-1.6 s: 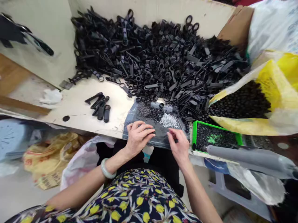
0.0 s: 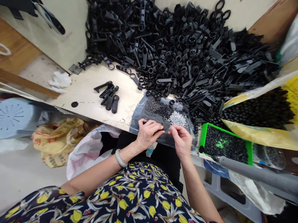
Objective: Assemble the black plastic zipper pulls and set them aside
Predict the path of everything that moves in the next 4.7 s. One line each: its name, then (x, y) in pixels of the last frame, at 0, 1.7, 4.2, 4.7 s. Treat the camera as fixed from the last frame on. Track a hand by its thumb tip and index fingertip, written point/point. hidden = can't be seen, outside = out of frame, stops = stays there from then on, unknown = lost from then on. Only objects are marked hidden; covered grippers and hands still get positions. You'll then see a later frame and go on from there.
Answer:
left hand: (164, 131)/(162, 130) (162, 129)/(163, 128) (110, 154)/(109, 148) (101, 127)/(101, 128)
right hand: (171, 128)/(171, 128) (240, 189)/(261, 177) unknown

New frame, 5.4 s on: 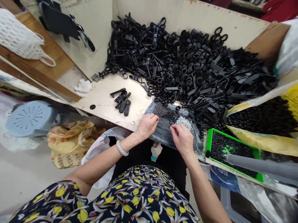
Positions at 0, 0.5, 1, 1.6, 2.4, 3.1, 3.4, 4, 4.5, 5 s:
black plastic zipper pull: (127, 108) (127, 108) (127, 108) (127, 108) (127, 108) (127, 108) (127, 108) (127, 108) (130, 101) (160, 126)
left hand: (158, 121)/(158, 122) (162, 120)/(162, 122) (167, 131)/(165, 135) (167, 134)/(164, 137) (166, 134)/(163, 138) (166, 134)/(165, 137) (165, 134)/(164, 138) (135, 112)/(133, 110) (127, 108)/(130, 101) (164, 132)/(163, 123)
right hand: (172, 127)/(171, 128) (170, 128)/(168, 128) (168, 133)/(166, 132) (166, 134)/(165, 133) (167, 135)/(166, 136) (167, 139)/(165, 135) (166, 137)/(164, 135) (168, 134)/(167, 131) stops

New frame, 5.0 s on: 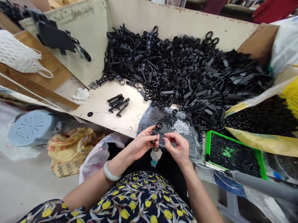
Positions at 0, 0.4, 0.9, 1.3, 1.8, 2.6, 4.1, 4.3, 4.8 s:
black plastic zipper pull: (156, 131) (160, 137) (159, 139) (157, 139) (155, 141) (153, 139) stops
left hand: (159, 137)/(160, 128) (164, 141)/(163, 135) (164, 143)/(163, 138) (163, 147)/(163, 137) (160, 151)/(163, 141) (158, 151)/(161, 137) (159, 145)/(162, 139) stops
right hand: (166, 139)/(164, 137) (166, 141)/(165, 139) (165, 142)/(163, 140) (163, 144)/(161, 141) (163, 145)/(161, 144) stops

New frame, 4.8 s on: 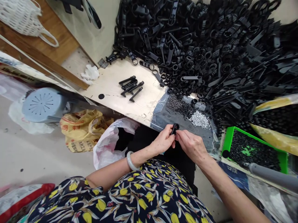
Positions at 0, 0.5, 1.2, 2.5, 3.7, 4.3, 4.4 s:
black plastic zipper pull: (174, 129) (175, 129) (175, 130) (174, 127) (192, 77) (184, 129) (185, 131)
left hand: (174, 136)/(177, 129) (173, 137)/(177, 131) (177, 139)/(177, 129) (176, 125)/(174, 120) (190, 83)/(191, 76) (187, 125)/(185, 123) (187, 126)/(185, 124)
right hand: (179, 135)/(177, 135) (181, 133)/(180, 137) (180, 140)/(175, 141) (203, 96)/(205, 91) (204, 116)/(208, 109) (187, 144)/(186, 139) (186, 145)/(184, 141)

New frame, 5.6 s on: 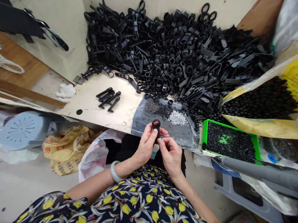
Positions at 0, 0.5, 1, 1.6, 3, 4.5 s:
black plastic zipper pull: (156, 131) (155, 130) (152, 134) (159, 127) (163, 131) (164, 130)
left hand: (158, 129)/(159, 126) (161, 130)/(159, 126) (155, 136)/(153, 132) (153, 98)/(154, 98) (167, 131)/(167, 129) (167, 130)/(167, 129)
right hand: (159, 140)/(160, 145) (156, 141)/(160, 135) (158, 142)/(156, 137) (162, 133)/(165, 122) (170, 124)/(171, 125) (238, 167)/(248, 160)

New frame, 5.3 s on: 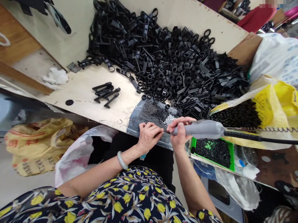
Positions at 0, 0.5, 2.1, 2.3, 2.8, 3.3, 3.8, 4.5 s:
grey electric screwdriver: (203, 129) (195, 127) (233, 164) stops
left hand: (163, 132)/(163, 132) (163, 131)/(162, 132) (139, 125)/(140, 125) (146, 121)/(146, 120) (145, 120)/(146, 120) (146, 119)/(147, 120) (144, 119)/(144, 121) (144, 121)/(144, 123)
right hand: (179, 122)/(179, 124) (174, 120)/(175, 125) (181, 135)/(181, 131) (156, 120)/(154, 120) (152, 120)/(152, 121) (149, 120)/(149, 122) (149, 122)/(148, 124) (152, 120)/(152, 120)

